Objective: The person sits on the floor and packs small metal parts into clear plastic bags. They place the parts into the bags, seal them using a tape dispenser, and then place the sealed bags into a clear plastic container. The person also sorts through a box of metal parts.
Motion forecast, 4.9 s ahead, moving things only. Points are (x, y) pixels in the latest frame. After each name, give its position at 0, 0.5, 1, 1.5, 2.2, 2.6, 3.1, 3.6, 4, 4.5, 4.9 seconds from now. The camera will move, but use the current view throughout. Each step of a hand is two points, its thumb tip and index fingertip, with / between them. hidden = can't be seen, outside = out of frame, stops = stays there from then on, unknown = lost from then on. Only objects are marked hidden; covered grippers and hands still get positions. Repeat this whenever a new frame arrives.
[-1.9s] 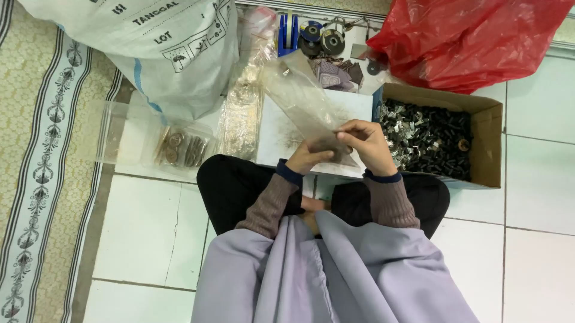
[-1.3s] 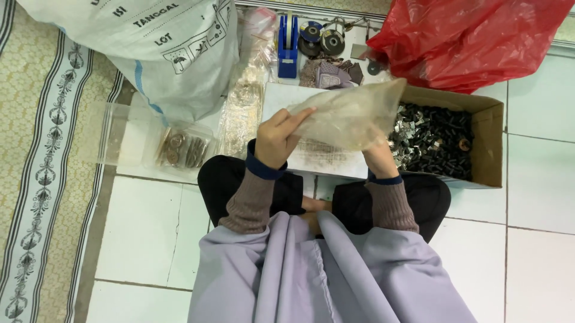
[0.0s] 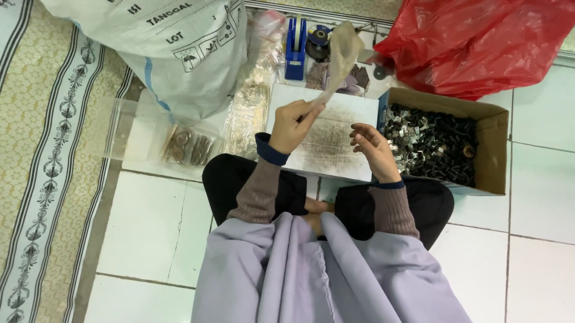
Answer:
clear plastic bag with metal rings: (336, 76) (331, 92) (328, 105) (337, 92) (325, 121) (311, 118) (316, 103) (323, 126) (342, 124) (340, 117) (325, 102)
left hand: (322, 106)/(322, 116) (319, 119)/(309, 84) (335, 147)/(338, 133) (333, 148)/(334, 124) (335, 145)/(343, 131) (340, 149)/(332, 135) (342, 151)/(340, 131) (333, 147)/(337, 139) (346, 151)/(349, 132) (333, 140)/(343, 120) (326, 135)/(336, 124)
right hand: (356, 135)/(354, 125) (327, 146)/(334, 123) (340, 145)/(343, 129) (337, 140)/(344, 125) (344, 139)/(339, 130) (335, 149)/(341, 132) (334, 139)/(348, 129) (333, 148)/(338, 135) (354, 142)/(360, 131) (368, 134)/(366, 130) (330, 154)/(340, 136)

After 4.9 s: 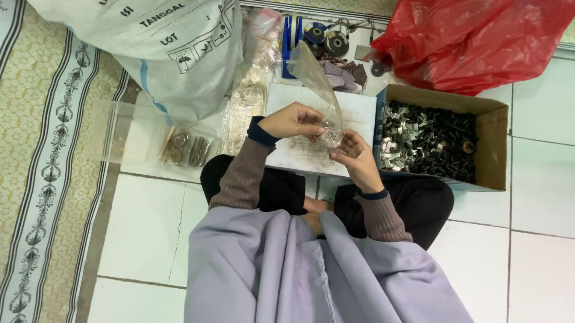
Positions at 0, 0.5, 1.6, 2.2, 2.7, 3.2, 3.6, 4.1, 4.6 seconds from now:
clear plastic bag with metal rings: (322, 100) (342, 110) (320, 125) (325, 121) (328, 127) (335, 130) (335, 128) (337, 140) (339, 134)
left hand: (324, 133)/(333, 122) (334, 152)/(335, 126) (335, 143)/(330, 132) (322, 148)/(322, 138) (327, 155)/(325, 125) (335, 150)/(321, 135) (328, 151)/(319, 143) (323, 152)/(319, 138) (328, 144)/(323, 142)
right hand: (328, 153)/(337, 134) (350, 147)/(363, 123) (338, 155)/(341, 133) (346, 145)/(350, 124) (345, 147)/(350, 123) (343, 149)/(347, 137) (336, 153)/(341, 131) (336, 157)/(340, 146) (340, 148)/(341, 131)

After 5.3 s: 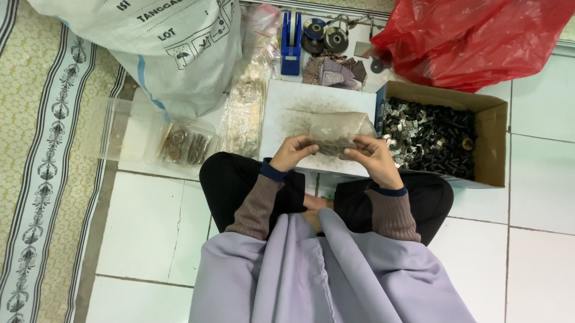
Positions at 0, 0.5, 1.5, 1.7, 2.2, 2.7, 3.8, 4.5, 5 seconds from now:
clear plastic bag with metal rings: (340, 134) (334, 133) (330, 128) (325, 120) (327, 116) (325, 119) (321, 126) stops
left hand: (322, 147)/(323, 145) (321, 148)/(318, 139) (319, 152)/(307, 141) (316, 149)/(305, 133) (320, 150)/(322, 130) (325, 156)/(310, 128) (314, 125)/(320, 98) (307, 114)/(317, 86) (320, 90)/(317, 83)
right hand: (342, 151)/(343, 141) (339, 144)/(339, 135) (326, 152)/(339, 134) (337, 143)/(340, 136) (323, 149)/(321, 136) (320, 147)/(326, 126) (324, 143)/(321, 102) (324, 143)/(323, 99) (325, 143)/(326, 99)

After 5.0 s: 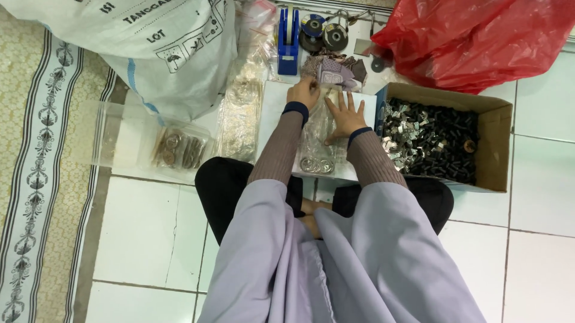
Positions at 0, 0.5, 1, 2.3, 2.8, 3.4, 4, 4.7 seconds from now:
clear plastic bag with metal rings: (320, 129) (320, 130) (321, 140) (320, 145) (320, 136) (320, 131) (319, 119) (315, 118)
left hand: (320, 89)/(316, 81) (315, 101)/(318, 89) (314, 122)/(323, 112) (308, 125)/(308, 123) (299, 113)/(302, 113) (310, 108)/(309, 102) (309, 81)/(316, 72) (309, 146)/(312, 127)
right hand: (325, 145)/(326, 99) (324, 144)/(341, 99) (348, 117)/(342, 105) (344, 123)/(348, 101) (321, 141)/(320, 133) (320, 123)/(321, 119) (339, 94)/(338, 91) (306, 156)/(305, 142)

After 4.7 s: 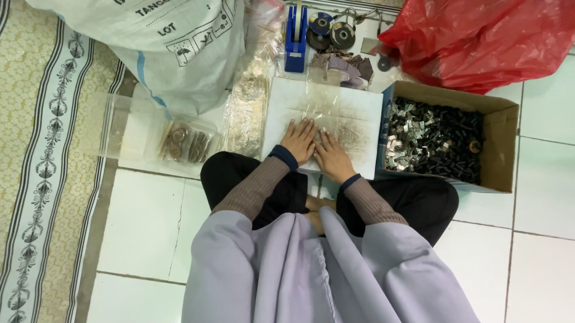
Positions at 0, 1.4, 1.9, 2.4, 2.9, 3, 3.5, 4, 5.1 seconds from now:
left hand: (315, 143)/(319, 124) (308, 121)/(318, 86) (314, 87)/(307, 79) (322, 83)/(319, 74) (321, 76)/(323, 68) (322, 77)/(323, 71) (319, 80)/(325, 61) (337, 76)/(341, 69) (344, 134)/(349, 109)
right hand: (312, 152)/(311, 138) (324, 141)/(330, 93) (334, 100)/(346, 82) (343, 90)/(350, 82) (348, 79)/(350, 73) (351, 80)/(351, 74) (352, 82)/(354, 68) (347, 78)/(345, 71) (356, 78)/(353, 73)

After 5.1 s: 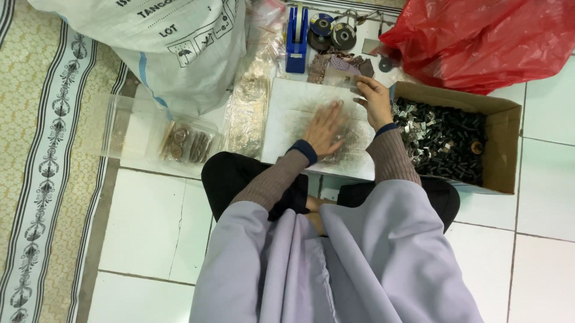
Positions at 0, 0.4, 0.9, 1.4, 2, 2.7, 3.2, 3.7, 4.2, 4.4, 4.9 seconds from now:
clear plastic bag with metal rings: (334, 117) (334, 118) (330, 123) (329, 122) (329, 122) (330, 122) (329, 123) stops
left hand: (345, 137)/(350, 112) (345, 149)/(345, 123) (327, 87)/(327, 78) (321, 86)/(325, 83) (319, 83)/(323, 79) (332, 86)/(332, 80) (325, 89)/(327, 82) (321, 91)/(325, 91) (319, 93)/(323, 91) (320, 93)/(320, 84) (321, 95)/(321, 94)
right hand: (357, 82)/(355, 76) (351, 87)/(349, 81) (351, 89)/(349, 81) (355, 88)/(354, 86) (357, 87)/(356, 89) (362, 93)/(358, 81) (349, 94)/(351, 87) (357, 91)/(350, 91) (348, 98)/(349, 95) stops

